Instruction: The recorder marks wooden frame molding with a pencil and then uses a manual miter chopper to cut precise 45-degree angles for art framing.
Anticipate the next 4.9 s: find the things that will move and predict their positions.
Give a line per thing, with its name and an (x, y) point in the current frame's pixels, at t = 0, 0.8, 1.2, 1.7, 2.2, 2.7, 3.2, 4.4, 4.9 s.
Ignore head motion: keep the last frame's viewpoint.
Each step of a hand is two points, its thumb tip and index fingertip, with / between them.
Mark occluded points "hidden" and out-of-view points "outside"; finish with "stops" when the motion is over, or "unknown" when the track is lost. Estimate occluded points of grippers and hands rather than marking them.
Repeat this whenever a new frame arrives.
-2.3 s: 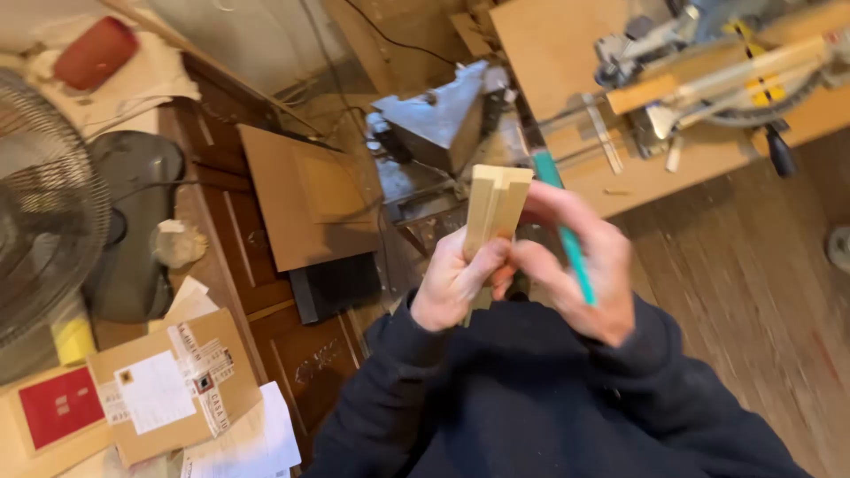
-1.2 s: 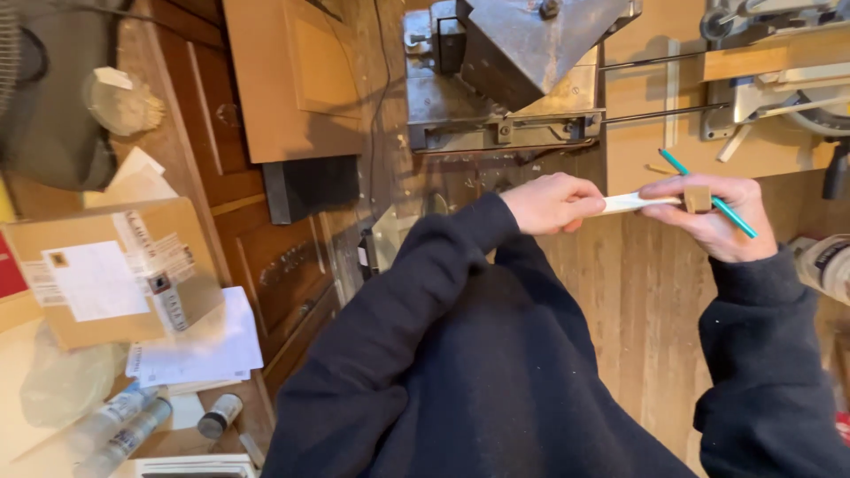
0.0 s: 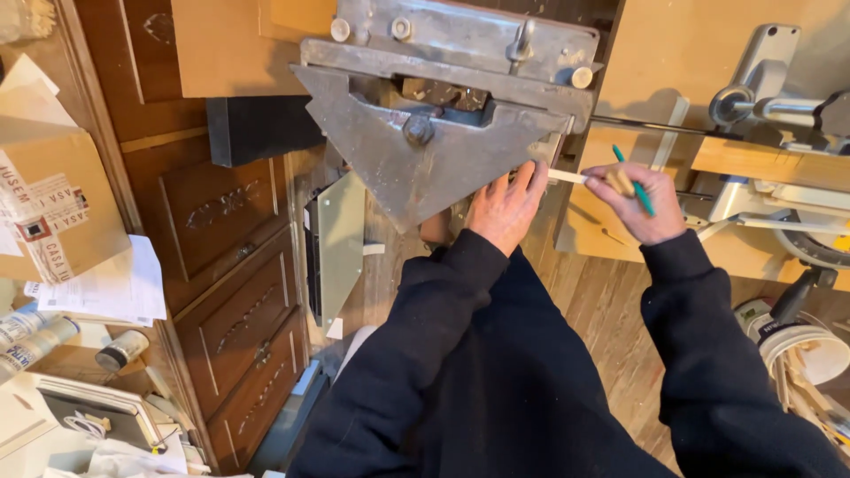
teal pencil: (634, 182) (675, 247) (599, 198) (588, 194) (585, 194) (668, 230) (656, 252) (672, 209) (605, 239)
wooden frame molding strip: (554, 174) (546, 171) (549, 176) (545, 172) (545, 169) (532, 175) stops
wooden frame molding strip: (620, 182) (656, 244) (608, 213) (579, 204) (574, 203) (646, 222) (655, 269) (650, 213) (622, 248)
left hand: (525, 193)/(538, 160) (525, 193)/(537, 166) (532, 191)/(534, 173) (529, 192)/(534, 177) (529, 189)/(533, 175) (518, 196)/(523, 176) stops
right hand: (591, 185)/(591, 175) (637, 233)/(650, 223) (562, 212)/(560, 181) (580, 212)/(553, 178) (579, 211)/(553, 173) (629, 213)/(637, 193) (638, 259)/(640, 234) (627, 197)/(639, 184) (598, 250)/(591, 219)

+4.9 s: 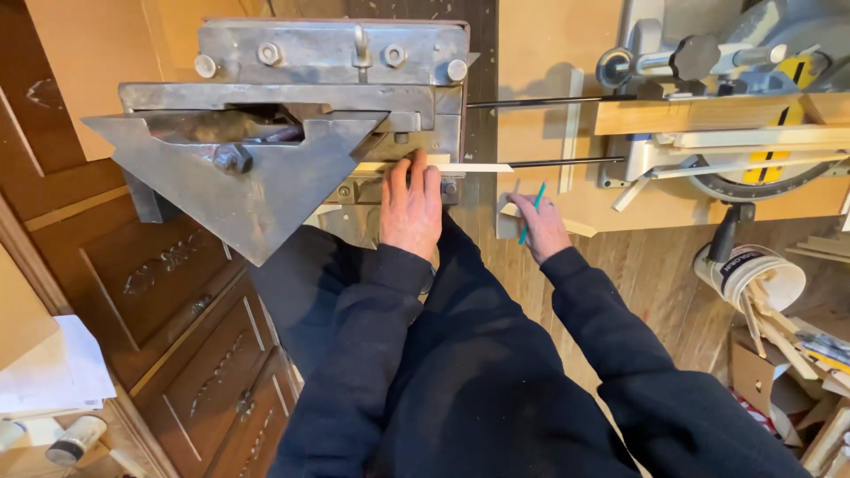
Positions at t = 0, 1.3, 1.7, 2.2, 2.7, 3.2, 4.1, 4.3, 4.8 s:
teal pencil: (531, 214) (575, 249) (547, 204) (552, 211) (498, 214) stops
wooden frame molding strip: (549, 219) (547, 117) stops
right hand: (529, 226)/(514, 197) (552, 242)/(564, 232) (530, 224)/(541, 203) (540, 227)/(548, 214) (451, 160)/(445, 148) (439, 157)/(440, 147) (439, 163)/(446, 164) (433, 164)/(448, 164) (442, 156)/(457, 154)

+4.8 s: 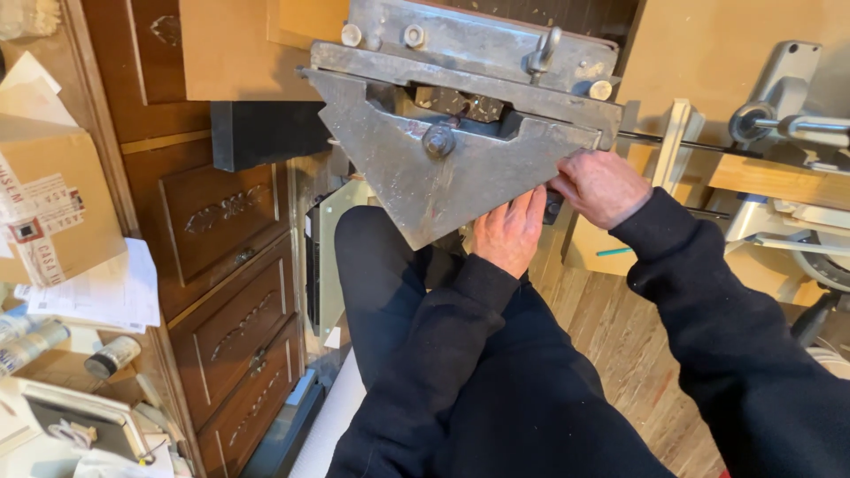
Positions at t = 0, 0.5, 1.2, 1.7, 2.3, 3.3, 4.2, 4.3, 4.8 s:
wooden frame molding strip: hidden hidden hidden hidden hidden hidden (541, 148) (540, 155) (540, 188)
right hand: (549, 180)/(563, 181) (557, 180)/(550, 176) (564, 190)/(545, 175) (550, 225)/(548, 183) (550, 223)/(552, 179) (545, 220)/(555, 180) (545, 209)/(545, 172) (548, 208)/(547, 174) (556, 220)/(557, 183)

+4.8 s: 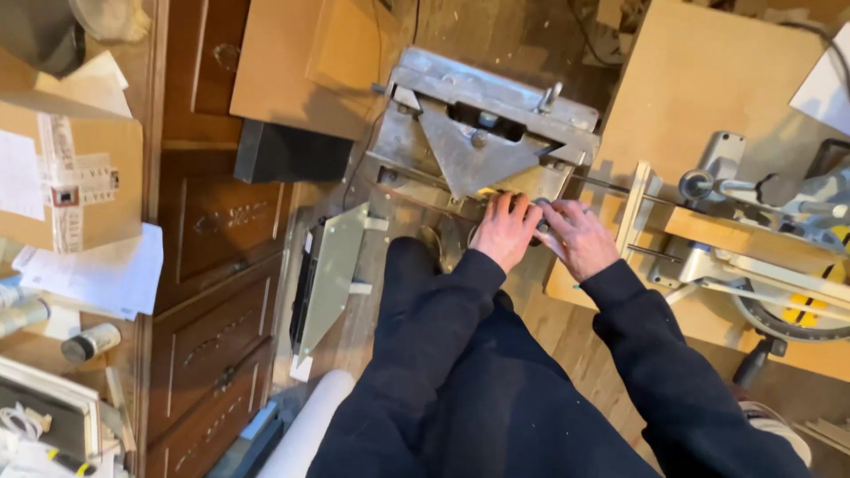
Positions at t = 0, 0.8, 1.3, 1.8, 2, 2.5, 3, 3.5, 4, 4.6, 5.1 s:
wooden frame molding strip: (531, 210) (542, 203) (546, 213) (536, 205) (536, 208) (528, 198) (557, 209) (586, 220) stops
left hand: (533, 224)/(535, 207) (530, 226)/(534, 208) (526, 223)/(532, 206) (523, 224)/(527, 204) (521, 225)/(527, 202) (518, 212)/(508, 193) (510, 223)/(512, 201) stops
right hand: (542, 236)/(546, 205) (541, 235)/(548, 202) (568, 212)/(566, 202) (546, 201)/(544, 192) (546, 208)/(542, 199) (540, 199)/(543, 194) (530, 214)/(533, 211) (522, 218)/(520, 201) (519, 219)/(519, 201) stops

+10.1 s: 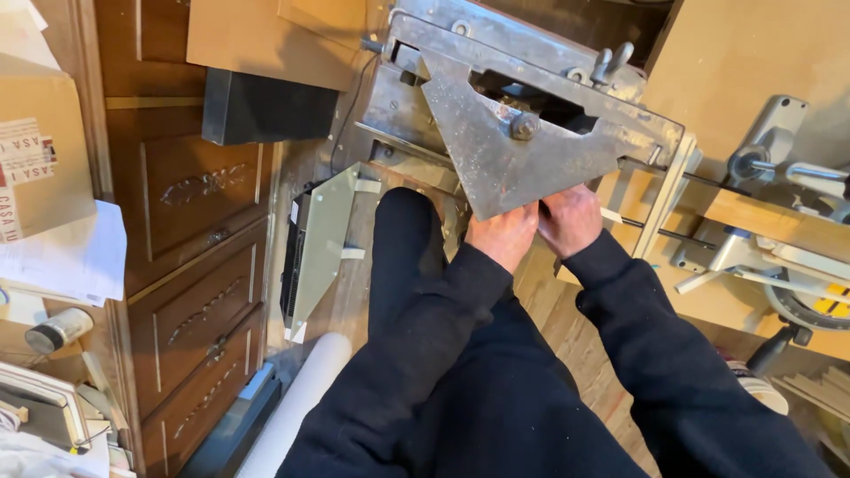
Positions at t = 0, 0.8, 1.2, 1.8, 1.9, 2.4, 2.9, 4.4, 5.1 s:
left hand: (522, 206)/(524, 181) (523, 209)/(523, 183) (521, 208)/(519, 183) (523, 211)/(522, 200) (523, 212)/(523, 201) (523, 208)/(523, 185) (522, 210)/(522, 189) (524, 207)/(525, 191) (521, 207)/(518, 184)

